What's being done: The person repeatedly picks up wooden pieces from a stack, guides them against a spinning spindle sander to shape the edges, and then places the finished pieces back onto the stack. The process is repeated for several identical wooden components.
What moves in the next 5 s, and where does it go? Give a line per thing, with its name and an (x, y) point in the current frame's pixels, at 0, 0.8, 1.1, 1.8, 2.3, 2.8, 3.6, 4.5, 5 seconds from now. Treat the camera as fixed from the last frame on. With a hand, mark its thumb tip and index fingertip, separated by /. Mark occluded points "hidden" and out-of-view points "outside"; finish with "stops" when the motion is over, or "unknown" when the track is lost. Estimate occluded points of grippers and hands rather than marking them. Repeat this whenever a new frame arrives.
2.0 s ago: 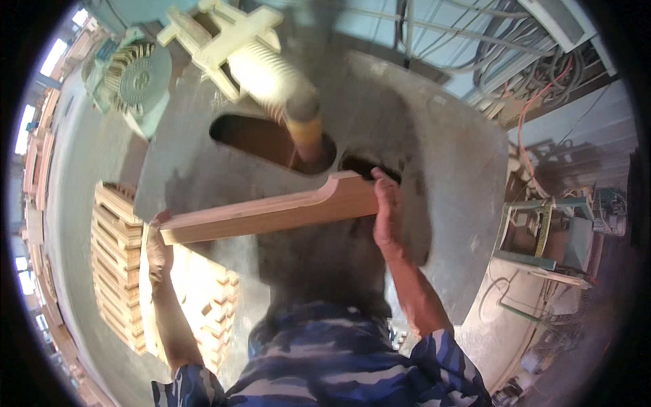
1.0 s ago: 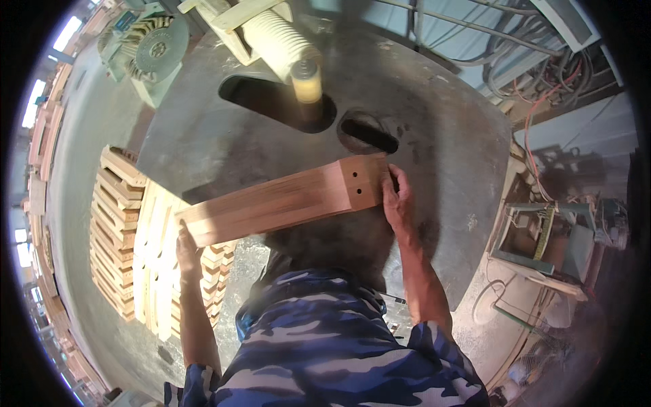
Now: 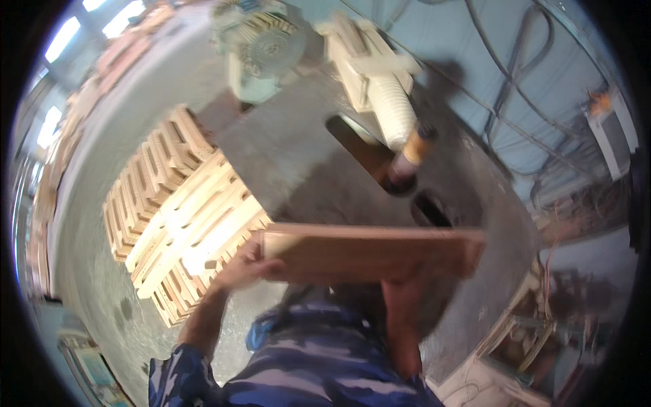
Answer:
shaped wooden piece with three side holes: (368, 254) (435, 243) (417, 264) (428, 272) (437, 250) (442, 252) (445, 249) (445, 244) (443, 243)
left hand: (281, 264)/(284, 236) (299, 213)/(305, 214) (349, 228)/(347, 212) (367, 214)/(368, 219) (345, 227)/(330, 179) (383, 204)/(377, 200) (391, 191)/(384, 198) (390, 187)/(384, 194) (387, 187)/(382, 193)
right hand: (403, 261)/(422, 247) (458, 283)/(473, 248) (425, 283)/(435, 261) (498, 302)/(507, 298) (511, 296)/(510, 301) (520, 307)/(511, 298) stops

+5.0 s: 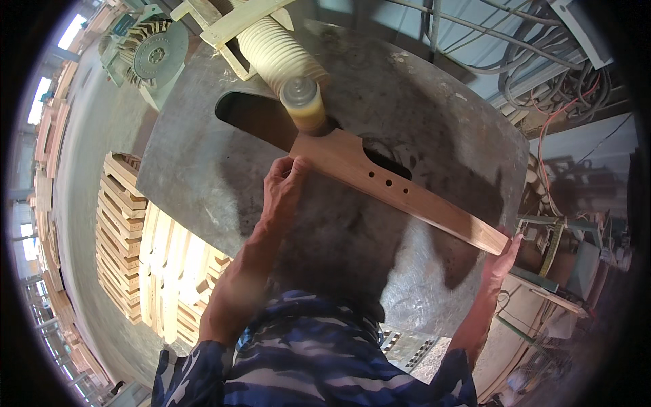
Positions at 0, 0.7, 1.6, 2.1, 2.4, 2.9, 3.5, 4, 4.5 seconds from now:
shaped wooden piece with three side holes: (403, 193) (399, 193) (397, 192) (396, 190) (397, 190) (398, 189) (393, 206) (385, 249) (380, 253)
left hand: (301, 159)/(303, 164) (297, 158)/(299, 166) (296, 158)/(293, 166) (295, 158)/(292, 167) (294, 159)/(292, 167) (295, 159)/(292, 169) (290, 176)/(287, 184) (279, 234)/(286, 231) (282, 232)/(287, 225)
right hand: (521, 238)/(509, 229) (522, 236)/(508, 228) (520, 232)/(510, 227) (519, 229)/(510, 224) (519, 226)/(511, 222) (516, 221)/(511, 218) (508, 238)/(497, 233) (489, 267)/(494, 254) (396, 278)/(403, 242)

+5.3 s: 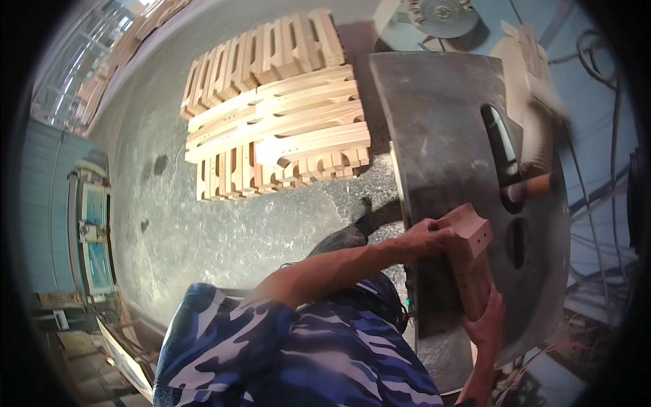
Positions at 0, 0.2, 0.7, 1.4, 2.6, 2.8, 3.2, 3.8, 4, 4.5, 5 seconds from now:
shaped wooden piece with three side holes: (474, 285) (454, 292) (299, 233) (196, 173) (216, 171) (224, 165) (225, 158) stops
left hand: (455, 234)/(457, 236) (448, 281)/(453, 275) (301, 234)/(311, 221) (185, 172)/(206, 167) (206, 169)/(211, 176) (215, 161)/(219, 169) (229, 159)/(233, 161) (200, 188)/(199, 192) (192, 193)/(192, 198) (219, 194)/(214, 196) (259, 219)/(260, 215)
right hand: (465, 318)/(494, 285) (443, 321)/(474, 284) (320, 270)/(346, 222) (213, 186)/(229, 173) (222, 207)/(231, 203) (222, 209)/(230, 206) (231, 204)/(240, 205) (255, 230)/(266, 235) (254, 237)/(266, 240) (280, 305)/(282, 305) (258, 331)/(261, 330)

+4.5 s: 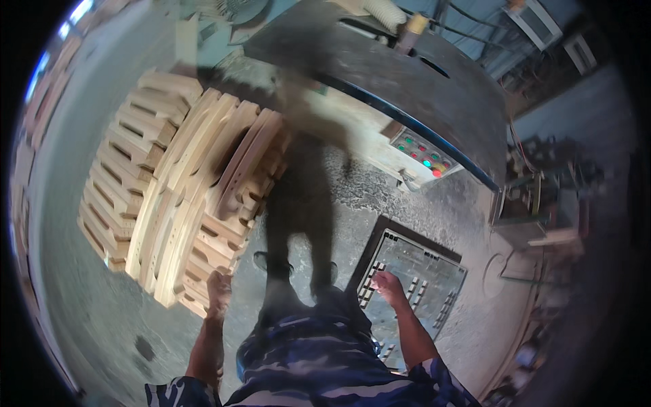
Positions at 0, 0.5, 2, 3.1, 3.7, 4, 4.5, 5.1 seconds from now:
shaped wooden piece with curved notch: (361, 371) (361, 371) (361, 371) (353, 363) (394, 365) (394, 351) (387, 309) (420, 217)
left hand: (225, 277)/(222, 284) (287, 237)/(282, 234) (309, 326)/(311, 321) (314, 322)/(313, 319) (365, 373)/(376, 348) (371, 359)/(376, 344) (370, 301)/(375, 294) (350, 194)/(355, 189)
right hand: (373, 277)/(372, 277) (385, 319)/(383, 318) (332, 370)/(332, 370) (339, 354)/(342, 364) (389, 373)/(383, 362) (393, 357)/(381, 345) (408, 333)/(394, 316) (498, 238)/(491, 225)

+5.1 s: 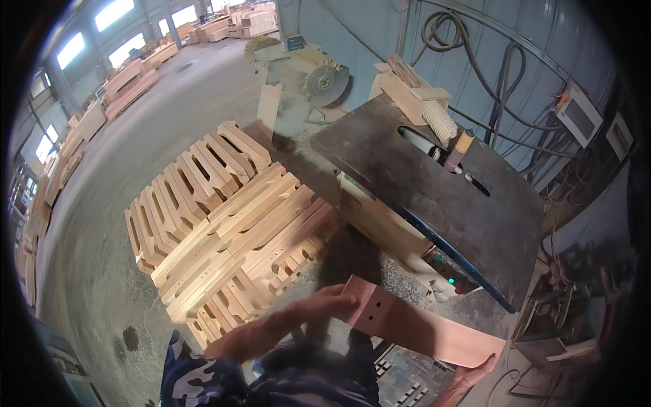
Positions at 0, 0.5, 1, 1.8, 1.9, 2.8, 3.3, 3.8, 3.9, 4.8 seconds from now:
shaped wooden piece with curved notch: (422, 329) (468, 261) (464, 229) (470, 220) (471, 220) (482, 220) (484, 212) (483, 210) (483, 210) (480, 202)
left hand: (356, 297)/(365, 293) (417, 228)/(417, 220) (425, 189)/(423, 190) (434, 174)/(431, 181) (432, 172)/(429, 182) (447, 179)/(440, 183) (450, 172)/(442, 185) (450, 169)/(442, 180) (451, 169)/(443, 179) (446, 164)/(439, 174)
right hand: (495, 357)/(494, 344) (527, 301)/(523, 295) (516, 270)/(516, 262) (528, 261)/(526, 259) (523, 266)/(527, 260) (539, 261)/(529, 260) (541, 256)/(531, 254) (542, 256)/(532, 255) (542, 255)/(532, 254) (542, 243)/(533, 246)

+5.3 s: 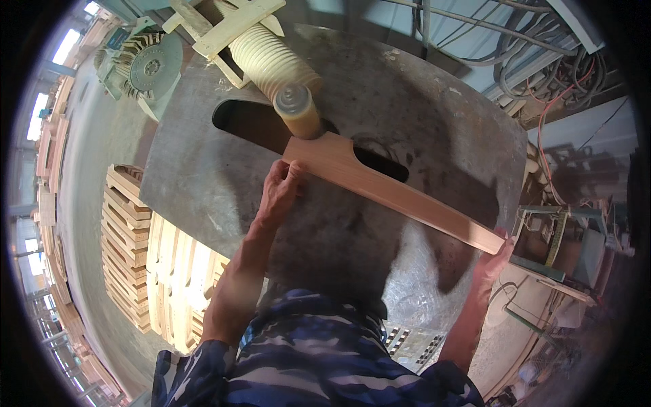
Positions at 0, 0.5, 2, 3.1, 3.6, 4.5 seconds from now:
shaped wooden piece with curved notch: (393, 193) (392, 193) (392, 191) (393, 188) (397, 187) (401, 234)
left hand: (298, 161)/(302, 166) (294, 161)/(299, 168) (290, 162)/(298, 167) (293, 162)/(296, 172) (294, 165)/(298, 169) (313, 236)/(309, 203)
right hand: (515, 241)/(505, 229) (516, 238)/(506, 226) (513, 228)/(507, 221) (514, 220)/(509, 214) (514, 218)/(506, 209) (505, 242)/(503, 241)

